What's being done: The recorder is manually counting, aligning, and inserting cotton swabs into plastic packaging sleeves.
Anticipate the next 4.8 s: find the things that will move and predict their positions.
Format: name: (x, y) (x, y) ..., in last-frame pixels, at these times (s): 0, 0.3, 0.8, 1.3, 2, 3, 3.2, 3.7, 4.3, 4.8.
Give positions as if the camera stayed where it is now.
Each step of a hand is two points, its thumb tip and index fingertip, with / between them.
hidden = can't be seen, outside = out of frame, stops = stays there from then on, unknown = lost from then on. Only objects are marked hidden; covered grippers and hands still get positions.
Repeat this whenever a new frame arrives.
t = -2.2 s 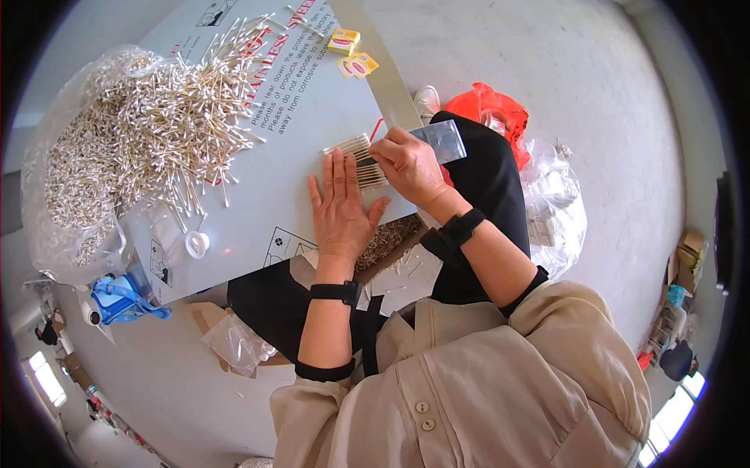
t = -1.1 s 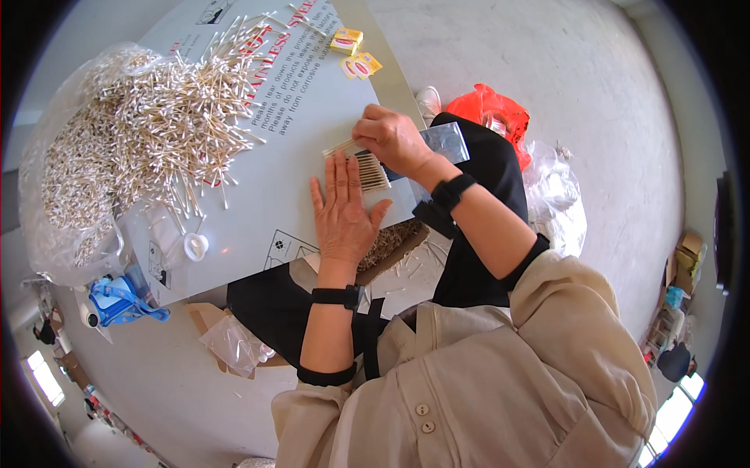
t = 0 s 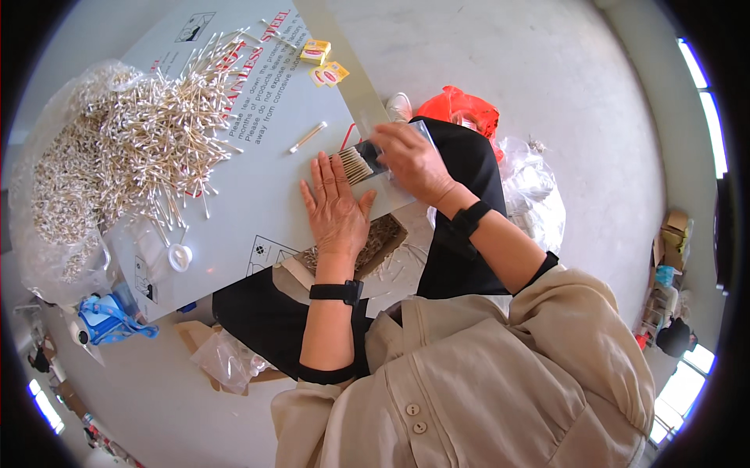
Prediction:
clear plastic sleeve: (422, 133) (410, 139) (419, 137) (414, 131) (421, 132) (400, 146) (400, 146) (406, 141) (413, 138) (414, 137)
dark flat metal strip: (369, 154) (369, 154) (369, 154) (369, 154) (369, 154) (388, 143) (382, 146) (401, 137) (379, 145) (395, 134)
row of cotton swabs: (349, 167) (352, 165) (352, 163) (359, 158) (369, 150) (376, 156) (373, 156) (378, 156) (386, 155) (378, 156)
right hand: (378, 164)/(366, 146) (380, 167)/(383, 163) (381, 158)/(384, 156) (382, 157)/(389, 158) (376, 157)/(382, 159) (420, 125)/(421, 128) (414, 134)/(408, 142) (395, 133)/(393, 143) (389, 144)/(387, 146) (396, 128)/(391, 140)

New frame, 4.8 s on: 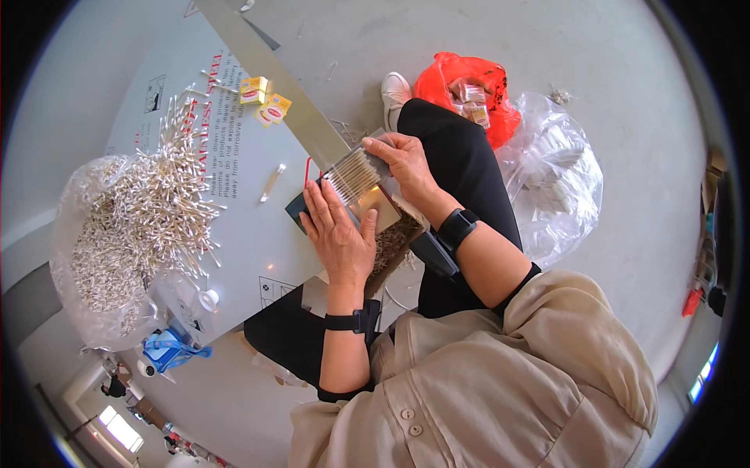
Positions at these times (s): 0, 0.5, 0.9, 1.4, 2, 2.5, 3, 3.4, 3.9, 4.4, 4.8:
dark flat metal strip: (307, 201) (301, 205) (297, 206) (327, 194) (327, 198) (310, 199) (331, 191) (332, 202) (339, 193) (322, 200) (304, 213)
yellow paper label: hidden hidden hidden (275, 115) (303, 179) (335, 200) (341, 185) (344, 182) (354, 178) stops
left hand: (376, 208)/(322, 181) (370, 204)/(314, 181) (364, 202)/(314, 179) (278, 124)/(263, 120) (308, 187)/(308, 196) (332, 200)/(336, 217) (324, 188)/(327, 200) (319, 186)/(322, 192) (327, 184)/(327, 191) (299, 204)/(294, 205) (282, 188)/(275, 190)
right hand: (364, 140)/(365, 153) (362, 143)/(362, 157) (359, 153)/(364, 161) (369, 140)/(370, 164) (355, 161)/(359, 161) (354, 164)/(357, 161) (353, 165)/(355, 161) (356, 154)/(356, 162) (356, 154)/(356, 162) (378, 139)/(383, 138) (325, 199)/(326, 189)

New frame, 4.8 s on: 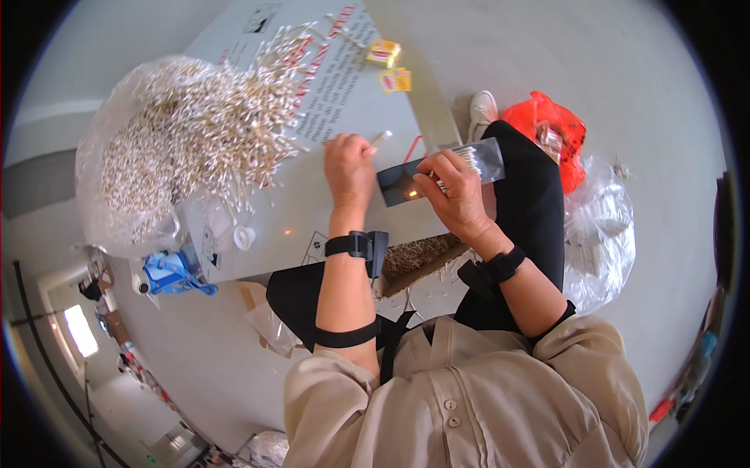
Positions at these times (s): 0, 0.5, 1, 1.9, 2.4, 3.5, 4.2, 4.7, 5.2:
dark flat metal strip: (403, 183) (385, 186) (391, 190) stops
small bunch of cotton swabs: (377, 142) (377, 188) (372, 194) (370, 196) (368, 195) (369, 201) stops
loose bunch of cotton swabs: hidden hidden (267, 165) (323, 151) (310, 172) (310, 172) (326, 174) (350, 180) (355, 180)
left hand: (372, 153)/(365, 152) (380, 189)/(377, 186) (287, 172)/(276, 164) (330, 143)/(320, 151) (299, 163)/(303, 164) (349, 193)/(346, 188) (328, 191)/(323, 186) (341, 190)/(334, 181) (344, 178)/(341, 177)
right hand: (420, 178)/(426, 169) (395, 190)/(393, 185) (394, 186)/(396, 182) (391, 190)/(396, 188) (389, 188)/(393, 187) (392, 197)/(392, 193) stops

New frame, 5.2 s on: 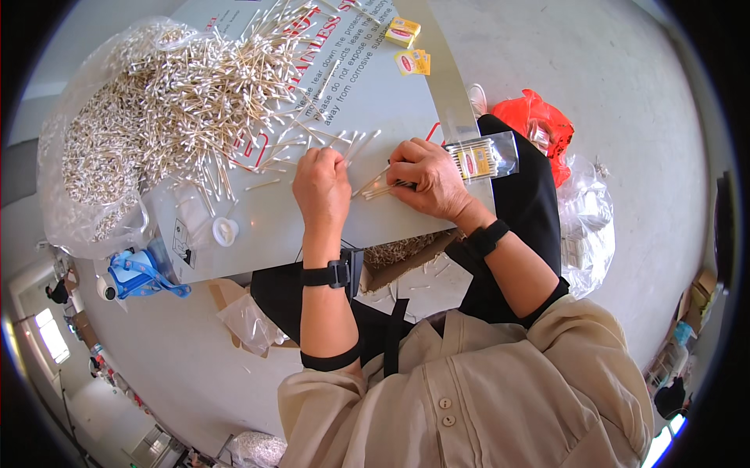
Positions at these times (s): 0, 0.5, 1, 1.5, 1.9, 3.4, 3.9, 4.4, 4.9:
loose bunch of cotton swabs: (361, 167) (373, 175) (367, 180) (367, 180) (369, 180) (370, 183) (367, 181) (366, 181) (378, 174)
left hand: (341, 165)/(338, 164) (330, 164)/(327, 153) (312, 161)/(303, 144) (335, 180)/(335, 175) (324, 178)/(311, 169) (312, 173)/(309, 162) (318, 172)/(318, 160) (284, 175)/(280, 166) (354, 159)/(351, 145)

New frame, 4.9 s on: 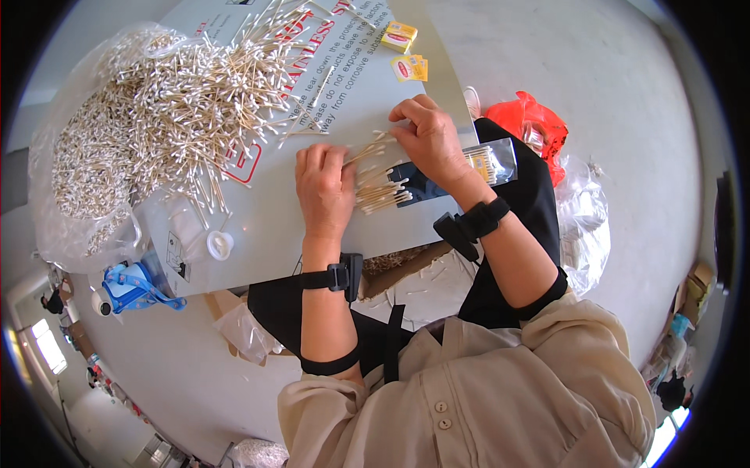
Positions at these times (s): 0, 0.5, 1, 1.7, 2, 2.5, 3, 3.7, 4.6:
loose bunch of cotton swabs: (377, 185) (384, 175) (376, 182) (377, 182) (378, 181) (375, 185) (392, 178) (382, 182) (391, 182)
left hand: (351, 167)/(347, 153) (388, 179)/(359, 138) (374, 190)/(328, 145) (375, 190)/(343, 153) (378, 188)/(344, 151) (338, 180)/(307, 151) (391, 186)/(366, 148) (371, 181)/(336, 146) (381, 175)/(355, 134)
right hand: (394, 128)/(395, 120) (391, 127)/(392, 125) (407, 187)/(415, 185) (371, 149)/(369, 142) (368, 136)/(367, 135) (378, 155)/(376, 153) (404, 158)/(398, 147) (383, 148)/(385, 139) (382, 146)/(386, 147)

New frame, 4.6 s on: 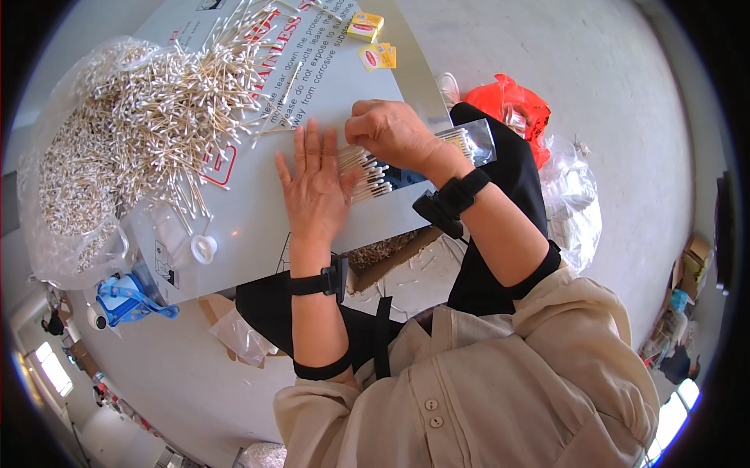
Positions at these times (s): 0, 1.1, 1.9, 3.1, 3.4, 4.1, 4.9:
loose bunch of cotton swabs: (363, 172) (363, 166) (363, 164) (362, 162) (360, 161) (351, 163) (357, 168)
left hand: (357, 167)/(327, 128) (359, 166)/(325, 137) (372, 175)/(334, 138) (385, 205)/(353, 159) (385, 201)/(344, 157) (369, 202)/(304, 163) (340, 172)/(304, 138)
right hand: (355, 138)/(359, 139) (355, 132)/(355, 128) (369, 126)/(366, 122) (389, 163)/(381, 148) (384, 166)/(386, 163) (369, 165)/(375, 160) (354, 125)/(354, 117)

